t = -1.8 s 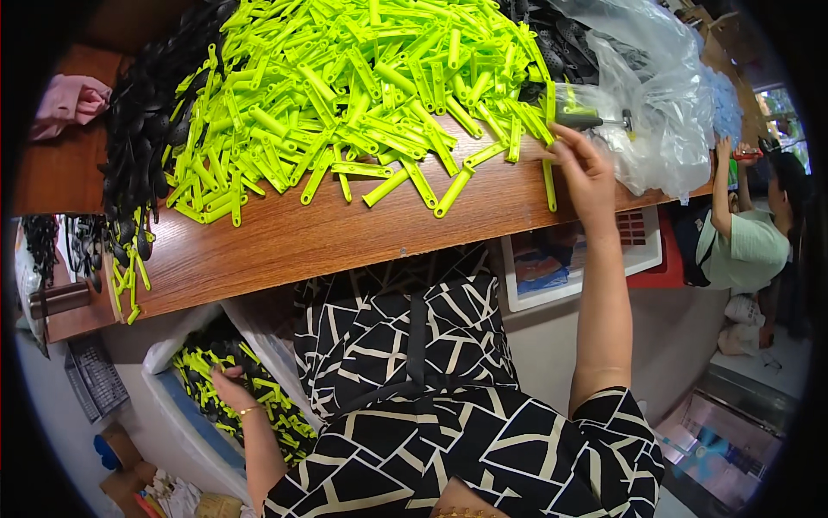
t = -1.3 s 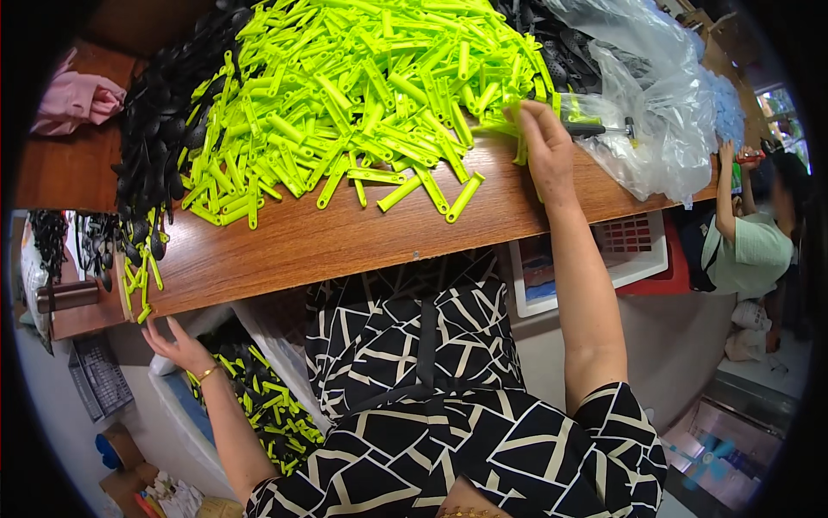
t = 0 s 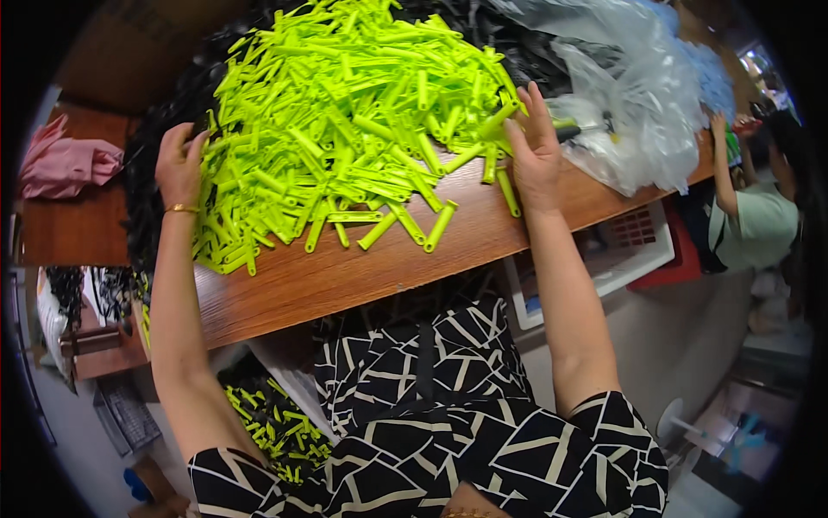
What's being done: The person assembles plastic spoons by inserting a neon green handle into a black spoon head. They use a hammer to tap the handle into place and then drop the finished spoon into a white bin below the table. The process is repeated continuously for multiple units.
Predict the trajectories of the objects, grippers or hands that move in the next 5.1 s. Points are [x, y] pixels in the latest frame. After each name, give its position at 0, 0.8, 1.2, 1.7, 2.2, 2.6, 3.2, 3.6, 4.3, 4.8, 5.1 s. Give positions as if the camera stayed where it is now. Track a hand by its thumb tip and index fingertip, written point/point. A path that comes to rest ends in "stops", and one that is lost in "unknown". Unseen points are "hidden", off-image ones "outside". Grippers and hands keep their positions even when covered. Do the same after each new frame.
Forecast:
black slotted spoon head: hidden [371, 240] [340, 238] [341, 248] [342, 251] [345, 259] [339, 259] [338, 260] [338, 273] [373, 374] [397, 361]
neon green handle half: [498, 120] [472, 183] [412, 276] [407, 282] [403, 282] [410, 281] [420, 282] [410, 278] [407, 284] [434, 293] [411, 283]
left hand: [203, 133]/[195, 129] [375, 257]/[381, 236] [357, 251]/[348, 225] [365, 262]/[353, 235] [367, 263]/[353, 238] [370, 270]/[363, 245] [364, 269]/[352, 242] [362, 269]/[352, 240] [367, 280]/[365, 252] [365, 319]/[418, 323] [406, 327]/[417, 309]
right hand: [512, 122]/[534, 88] [485, 183]/[467, 155] [420, 279]/[410, 268] [416, 287]/[409, 271] [416, 284]/[410, 267] [416, 285]/[411, 266] [412, 285]/[417, 271] [417, 284]/[418, 274] [412, 288]/[409, 276] [440, 315]/[423, 308] [444, 288]/[424, 277]

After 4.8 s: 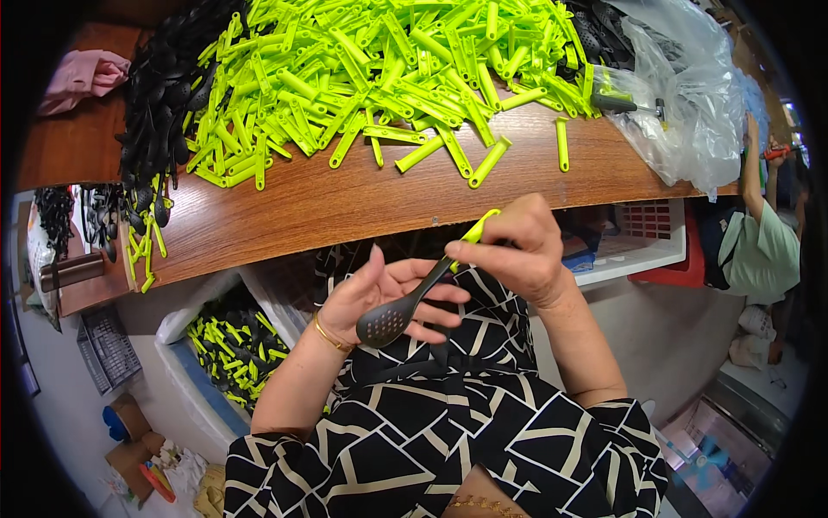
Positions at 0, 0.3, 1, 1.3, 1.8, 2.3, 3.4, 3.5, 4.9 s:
small hammer with black grip: [625, 105] [625, 105] [625, 105] [625, 105] [625, 105] [625, 105] [625, 105] [625, 105] [519, 242]
black slotted spoon head: [392, 319] [414, 306] [423, 301] [427, 300] [428, 300] [429, 310] [437, 303] [432, 299] [439, 295]
neon green handle half: [475, 233] [444, 220] [433, 210] [438, 207] [440, 207] [451, 207] hidden hidden hidden
neon green handle half: hidden hidden hidden [555, 87] [554, 100] [452, 236] [442, 202] stops
left hand: [390, 253]/[450, 265] [432, 269]/[443, 251] [431, 258]/[435, 238] [438, 255]/[441, 238] [440, 254]/[443, 236] [443, 259]/[447, 234] [437, 233]/[448, 235] [437, 232]/[447, 236] [445, 238]/[458, 241]
right hand: [476, 259]/[462, 248] [482, 230]/[465, 213] [565, 113]/[568, 100] [567, 98]/[569, 86] [559, 107]/[554, 85] [475, 231]/[464, 217] [461, 239]/[452, 222] [460, 239]/[449, 223] [549, 267]/[543, 243]

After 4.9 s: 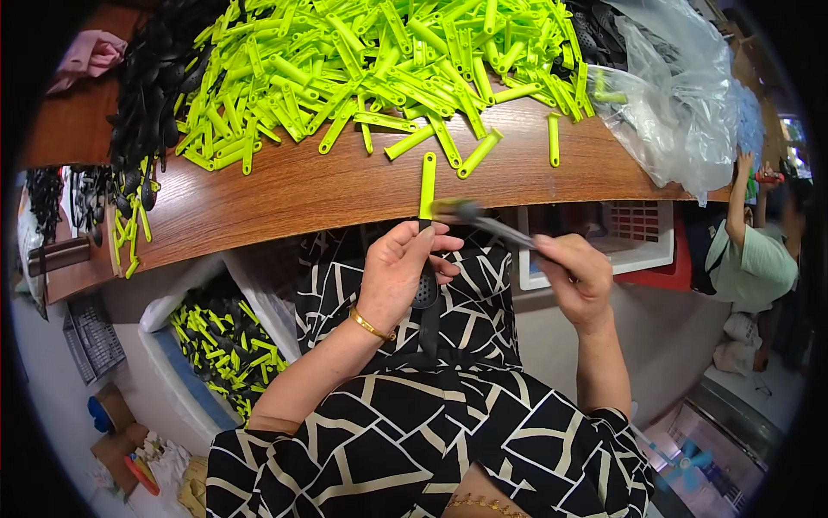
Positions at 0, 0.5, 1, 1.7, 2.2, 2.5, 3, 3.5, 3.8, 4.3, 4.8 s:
small hammer with black grip: [507, 233] [501, 213] [491, 223] [645, 109] [621, 98] stops
black slotted spoon head: [424, 285] [420, 282] [420, 273] [277, 294] hidden hidden hidden hidden hidden hidden hidden
neon green handle half: [428, 185] [424, 186] [429, 185] [240, 254] hidden hidden hidden hidden hidden hidden hidden
black slotted spoon head: hidden hidden hidden hidden hidden hidden hidden [159, 47] [289, 133] [417, 205] [411, 212]
neon green handle half: [479, 153] [479, 153] [479, 153] [479, 153] [479, 153] [476, 151] [508, 144] [528, 146] [529, 138] [485, 160] [493, 165]
left hand: [432, 227]/[445, 230] [418, 225]/[440, 222] [431, 229]/[437, 229] [265, 275]/[264, 260] [181, 305]/[170, 306] [168, 160]/[154, 140] [187, 72]/[183, 61] [183, 55]/[180, 57] [274, 87]/[311, 79] [444, 196]/[446, 176] [437, 207]/[443, 188]
right hand: [537, 260]/[531, 235] [533, 243]/[529, 215] [533, 252]/[524, 226] [635, 131]/[640, 112] [507, 151]/[501, 136] [504, 146]/[499, 130] [507, 149]/[502, 136] [512, 145]/[520, 133] [512, 145]/[521, 130] [474, 174]/[475, 150] [480, 176]/[481, 156]

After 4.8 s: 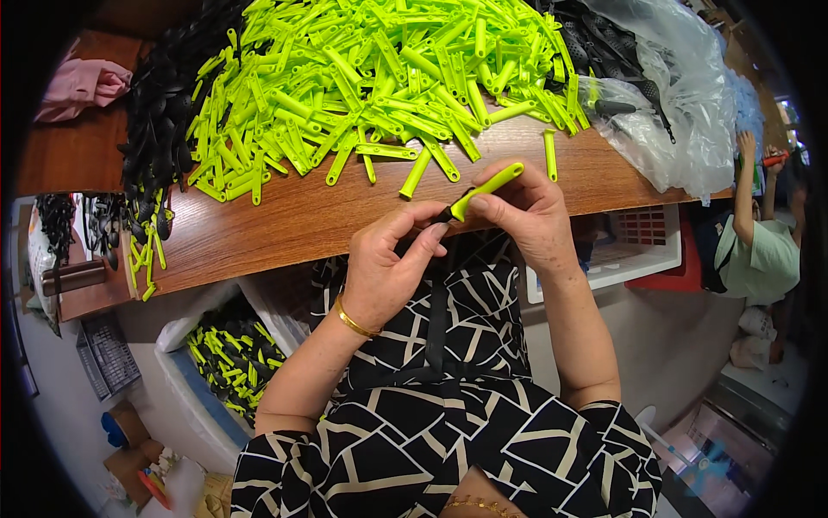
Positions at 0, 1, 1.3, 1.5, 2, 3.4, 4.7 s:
black slotted spoon head: [414, 237] [429, 342] [409, 306] [418, 294] [418, 288] [430, 303] [431, 296]
neon green handle half: [488, 189] [479, 262] [419, 215] [425, 200] [422, 198] [445, 220] hidden
neon green handle half: hidden hidden hidden hidden hidden [462, 209] [435, 207]
left hand: [439, 231]/[444, 212] [454, 307]/[477, 298] [418, 255]/[420, 245] [428, 242]/[429, 228] [428, 234]/[431, 218] [445, 250]/[450, 228] [433, 235]/[460, 253]
right hand: [477, 200]/[477, 180] [465, 275]/[452, 224] [531, 155]/[530, 137] [545, 159]/[545, 149] [483, 132]/[474, 105] [454, 217]/[451, 197] [435, 223]/[430, 179]

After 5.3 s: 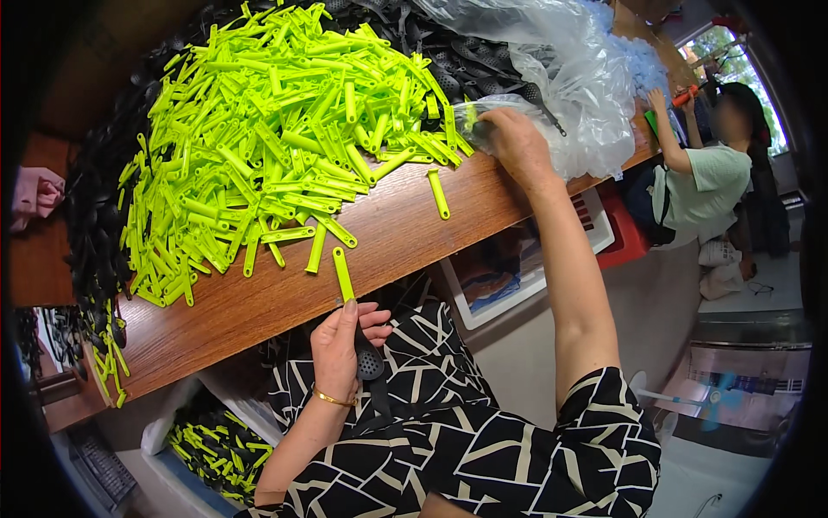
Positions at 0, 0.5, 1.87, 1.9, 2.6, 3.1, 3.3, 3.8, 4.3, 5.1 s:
small hammer with black grip: [485, 129] [541, 118] [428, 288] [425, 292] [391, 299] [427, 235] [478, 147] [488, 116] stops
black slotted spoon head: [367, 359] [367, 357] [368, 360] [367, 360] [363, 351] [362, 350] [347, 358] hidden hidden hidden
neon green handle half: [343, 275] [342, 275] [343, 277] [343, 278] [333, 276] [338, 277] [333, 288] hidden hidden hidden
black slotted spoon head: hidden [472, 87] [363, 230] [363, 230] [363, 230] [363, 230] [363, 230] [362, 233] [379, 309] [345, 311]
neon green handle half: [392, 164] [392, 164] [392, 164] [392, 164] [392, 164] [392, 164] [392, 164] [392, 164] [392, 164] [366, 210]
left hand: [349, 301]/[373, 306] [349, 302]/[373, 305] [356, 308]/[374, 305] [355, 307]/[374, 303] [351, 312]/[363, 306] [353, 312]/[364, 302] [338, 318]/[355, 313] [215, 459]/[222, 454] [310, 307]/[330, 289] [333, 282]/[344, 267]
right hand: [499, 130]/[490, 116] [601, 163]/[600, 151] [453, 309]/[432, 293] [451, 309]/[431, 293] [443, 311]/[422, 294] [461, 274]/[451, 245] [496, 180]/[492, 154] [402, 194]/[383, 185] [368, 274]/[348, 269] [351, 204]/[352, 199]

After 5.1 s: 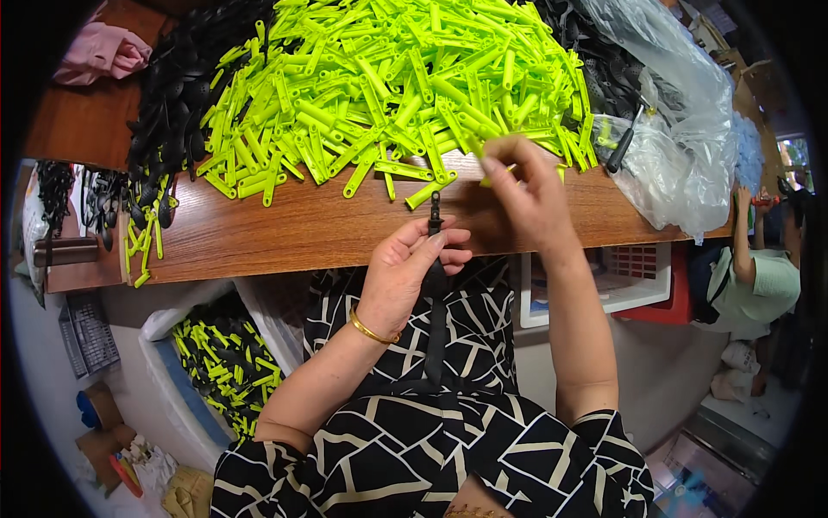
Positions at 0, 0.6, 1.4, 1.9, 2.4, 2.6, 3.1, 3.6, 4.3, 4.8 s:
black slotted spoon head: [435, 265] [441, 282] [422, 317] [434, 312] [437, 310] [442, 306] [441, 313] [429, 308] [442, 330] [440, 335]
neon green handle half: [495, 176] [463, 203] [428, 225] [444, 221] [442, 218] [448, 207] hidden hidden hidden hidden
neon green handle half: hidden hidden hidden [502, 137] [496, 149] [468, 207] [453, 222] [475, 260] [452, 243] [501, 263]
left hand: [439, 233]/[451, 222] [451, 247]/[465, 234] [434, 264]/[428, 259] [444, 260]/[454, 245] [446, 257]/[454, 241] [452, 253]/[461, 236] [452, 258]/[462, 243] [456, 286]/[458, 273] [454, 278]/[463, 263] [471, 311]/[494, 304]
right hand: [487, 164]/[487, 161] [463, 218]/[463, 178] [506, 180]/[508, 160] [523, 156]/[515, 143] [499, 158]/[503, 130] [464, 224]/[466, 172] [453, 237]/[448, 189] [469, 275]/[470, 246] [491, 194]/[489, 177] [499, 276]/[496, 257]

